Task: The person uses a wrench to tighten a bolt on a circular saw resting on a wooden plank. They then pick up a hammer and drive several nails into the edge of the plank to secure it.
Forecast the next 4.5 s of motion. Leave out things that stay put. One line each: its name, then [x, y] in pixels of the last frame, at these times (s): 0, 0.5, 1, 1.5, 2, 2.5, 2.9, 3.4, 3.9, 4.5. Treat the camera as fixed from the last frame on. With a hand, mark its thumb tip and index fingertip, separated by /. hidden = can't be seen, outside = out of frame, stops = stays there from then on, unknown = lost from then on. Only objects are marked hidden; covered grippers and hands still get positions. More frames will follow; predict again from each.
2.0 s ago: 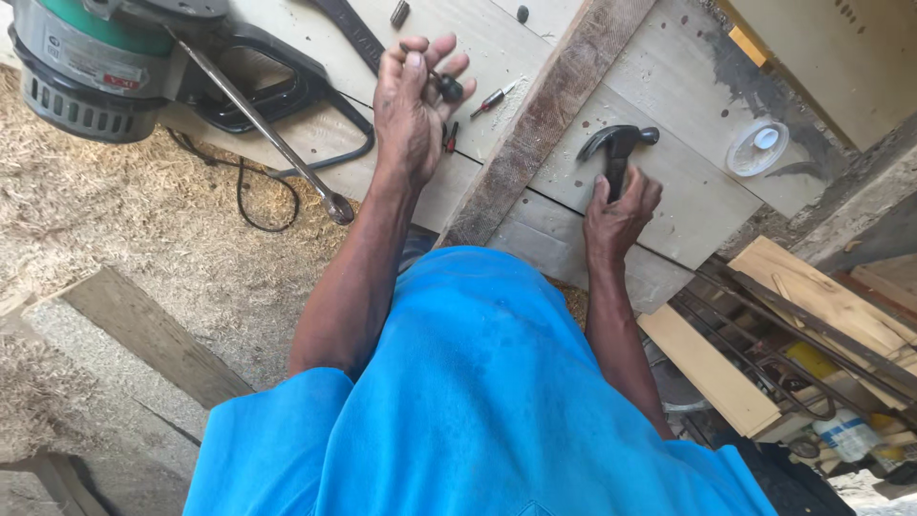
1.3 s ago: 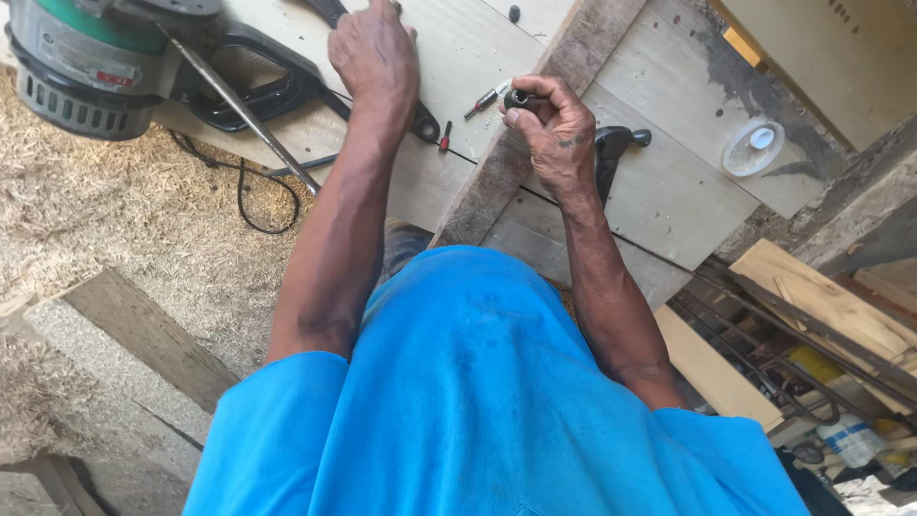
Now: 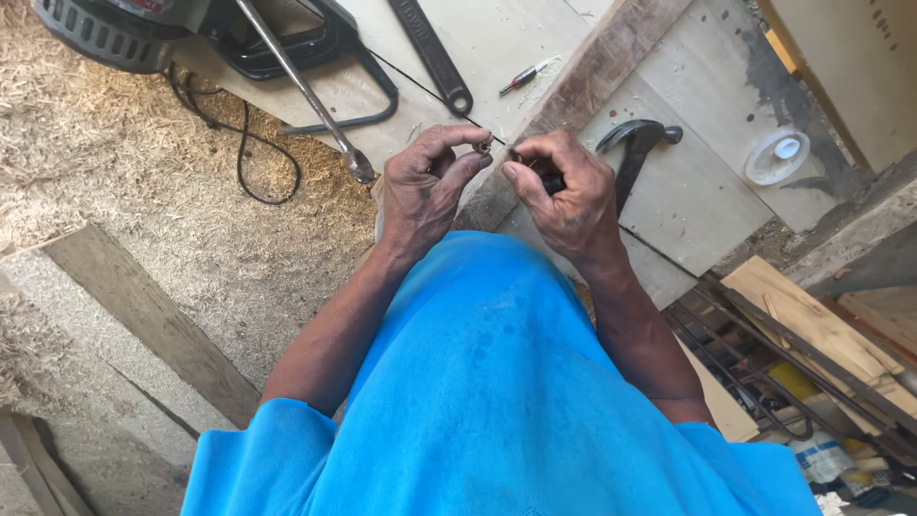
small metal collet sleeve: [483, 146] [494, 159] [509, 164] [515, 167] [502, 187] [512, 155] [514, 156] [536, 137] [590, 97] [593, 30]
red router bit with dark shank: [514, 153] [520, 167] [549, 179] [534, 177] [533, 194] [536, 161] [545, 159] [562, 147] hidden hidden
black collet chuck nut: [550, 179] [571, 190] [595, 198] [593, 207] [588, 211] [586, 180] [596, 186] hidden hidden hidden
left hand: [486, 161]/[483, 135] [494, 173]/[490, 144] [511, 174]/[478, 142] [515, 181]/[514, 164] [501, 192]/[488, 171] [505, 168]/[495, 143] [511, 167]/[502, 128] [545, 151]/[531, 116] [596, 110]/[587, 78] [594, 52]/[587, 34]
right hand: [512, 167]/[521, 153] [525, 176]/[530, 159] [554, 187]/[559, 166] [540, 185]/[558, 172] [539, 201]/[557, 187] [548, 169]/[554, 160] [544, 172]/[559, 156] [565, 163]/[568, 149] [599, 133]/[599, 125] [599, 73]/[586, 65]

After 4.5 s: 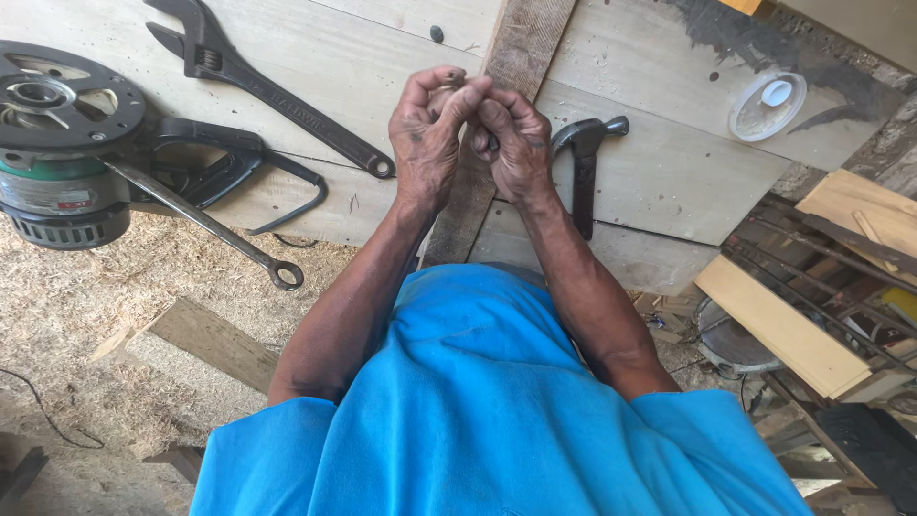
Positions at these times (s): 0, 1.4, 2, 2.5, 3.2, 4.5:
claw hammer: [585, 162] [586, 164] [584, 147] [614, 161] [571, 135] [571, 135]
small metal collet sleeve: [457, 76] hidden hidden [525, 85] [495, 216] [549, 226]
left hand: [469, 93]/[460, 76] [523, 88]/[522, 67] [521, 93]/[520, 71] [519, 93]/[519, 70] [502, 216]/[492, 198] [440, 324]/[454, 299]
right hand: [489, 106]/[478, 99] [573, 182]/[587, 173] [562, 193]/[564, 186] [587, 195]/[575, 185] [509, 255]/[551, 221] [571, 226]/[545, 217]

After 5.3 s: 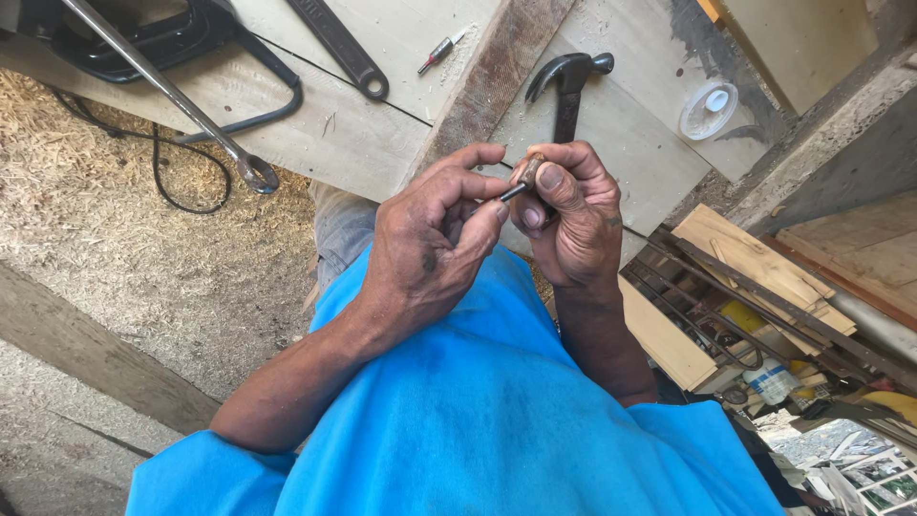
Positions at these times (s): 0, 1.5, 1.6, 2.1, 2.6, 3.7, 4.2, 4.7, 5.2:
claw hammer: [567, 97] [567, 97] [567, 97] [567, 97] [569, 97] [577, 79] [591, 82] [616, 108] [667, 139]
small metal collet sleeve: [532, 171] [554, 21] [550, 26] [547, 30] [544, 33] hidden hidden [546, 34] [546, 32]
left hand: [495, 211]/[502, 194] [544, 34]/[546, 10] [543, 34]/[546, 9] [538, 44]/[550, 8] [549, 39]/[548, 20] stops
right hand: [553, 173]/[541, 159] [563, 35]/[575, 16] [555, 33]/[566, 17] [545, 41]/[559, 15] [545, 110]/[588, 90] [557, 87]/[561, 80] [575, 98]/[577, 87] [595, 125]/[593, 113] [636, 139]/[647, 103]

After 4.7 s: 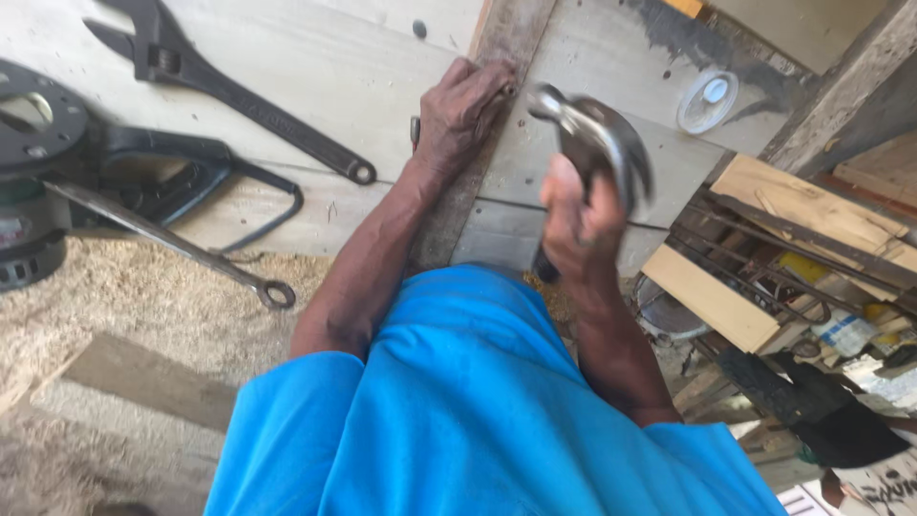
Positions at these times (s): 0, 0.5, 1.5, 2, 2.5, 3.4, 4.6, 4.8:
claw hammer: [587, 158] [636, 193] [565, 137] [548, 155] stops
small metal collet sleeve: [509, 89] [509, 86] [453, 111] [379, 292] [444, 378] [411, 365] [448, 360] [444, 349]
red router bit with dark shank: hidden hidden hidden hidden hidden [434, 379] [494, 327] [480, 341]
black collet chuck nut: hidden hidden hidden hidden hidden [489, 377] [535, 325] [520, 336]
left hand: [510, 92]/[509, 74] [508, 94]/[508, 76] [483, 126]/[491, 128] [409, 290]/[415, 275] [438, 413]/[455, 342] [374, 355]/[446, 345] [478, 351]/[449, 341] [474, 342]/[447, 327]
right hand: [568, 178]/[567, 162] [606, 197]/[613, 158] [551, 146]/[577, 146] [441, 270]/[418, 254] [466, 319]/[468, 307] [448, 375]/[454, 379] [508, 331]/[510, 316] [493, 341]/[498, 331]

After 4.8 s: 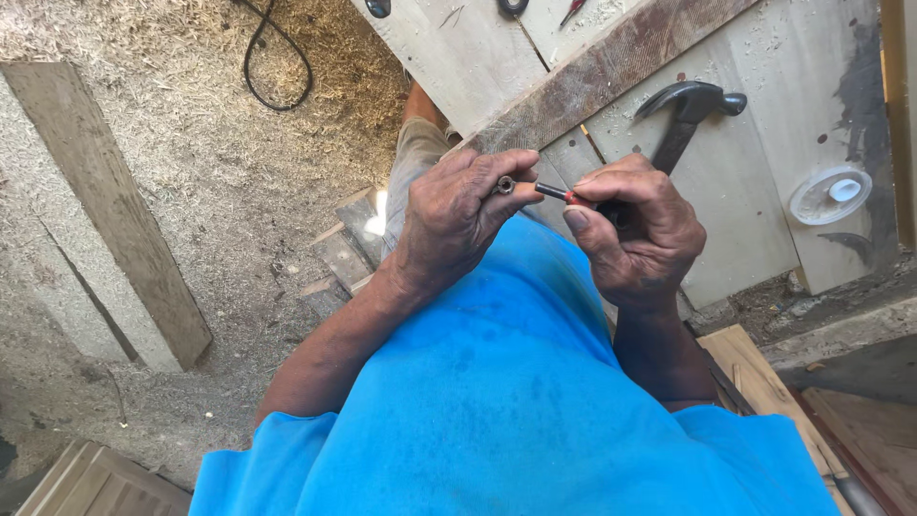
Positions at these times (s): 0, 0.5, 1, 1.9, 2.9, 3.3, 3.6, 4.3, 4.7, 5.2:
claw hammer: [679, 129] [679, 129] [679, 129] [679, 129] [673, 139] [710, 147] [763, 140] [743, 145] [727, 133] [736, 126]
small metal collet sleeve: [504, 185] [505, 176] [520, 153] [664, 23] [679, 40] [678, 63] [680, 63] [681, 65] [657, 64] [620, 63]
red router bit with dark shank: [559, 193] [527, 182] [544, 164] [695, 57] hidden hidden hidden hidden hidden hidden
black collet chuck nut: [612, 212] [584, 209] [597, 195] [712, 111] hidden hidden hidden hidden hidden hidden
left hand: [539, 203]/[534, 154] [521, 192]/[518, 140] [530, 172]/[533, 127] [668, 41]/[670, 10] [667, 51]/[693, 23] [667, 72]/[691, 45] [670, 70]/[691, 43] [671, 69]/[690, 44] [674, 73]/[694, 45] [680, 28]/[688, 5]
right hand: [573, 204]/[592, 190] [539, 193]/[546, 178] [556, 173]/[568, 164] [689, 74]/[714, 67] [655, 149]/[684, 145] [692, 154]/[696, 147] [735, 139]/[755, 119] [715, 164]/[719, 157] [709, 140]/[706, 141] [714, 123]/[741, 107]

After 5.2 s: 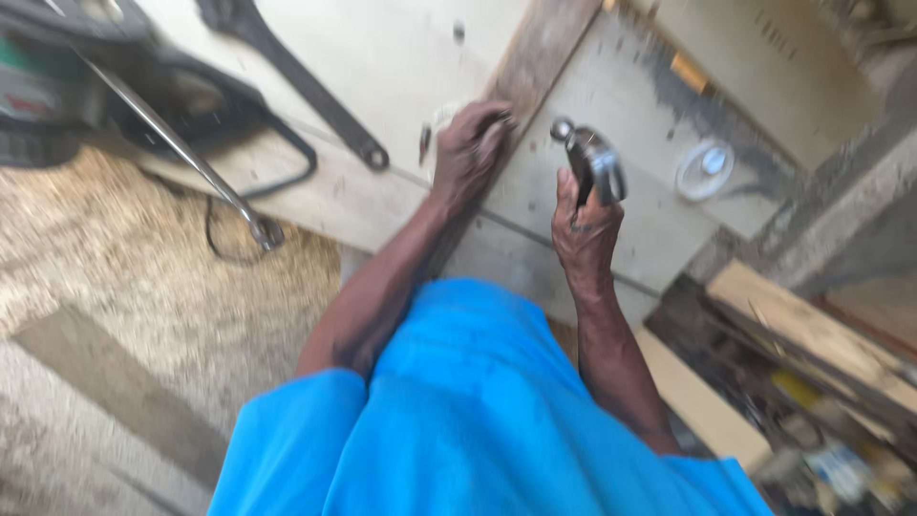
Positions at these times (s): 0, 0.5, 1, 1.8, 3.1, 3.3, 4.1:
claw hammer: [587, 169] [551, 176] stops
small metal collet sleeve: [466, 185] [422, 215] [372, 292] [423, 302] [341, 296] [352, 299] [367, 307]
red router bit with dark shank: hidden hidden [428, 283] [418, 272] [408, 288] [403, 301] [383, 318]
black collet chuck nut: hidden [502, 258] [478, 293] hidden [456, 289] [448, 304] [429, 326]
left hand: [507, 123]/[503, 108] [435, 234]/[435, 212] [379, 305]/[400, 270] [432, 315]/[409, 304] [324, 302]/[327, 283] [325, 305]/[342, 296] [344, 310]/[351, 304]
right hand: [566, 178]/[581, 159] [473, 256]/[471, 234] [436, 291]/[441, 272] [437, 282]/[430, 274] [415, 298]/[418, 282] [407, 309]/[409, 296] [393, 325]/[388, 314]

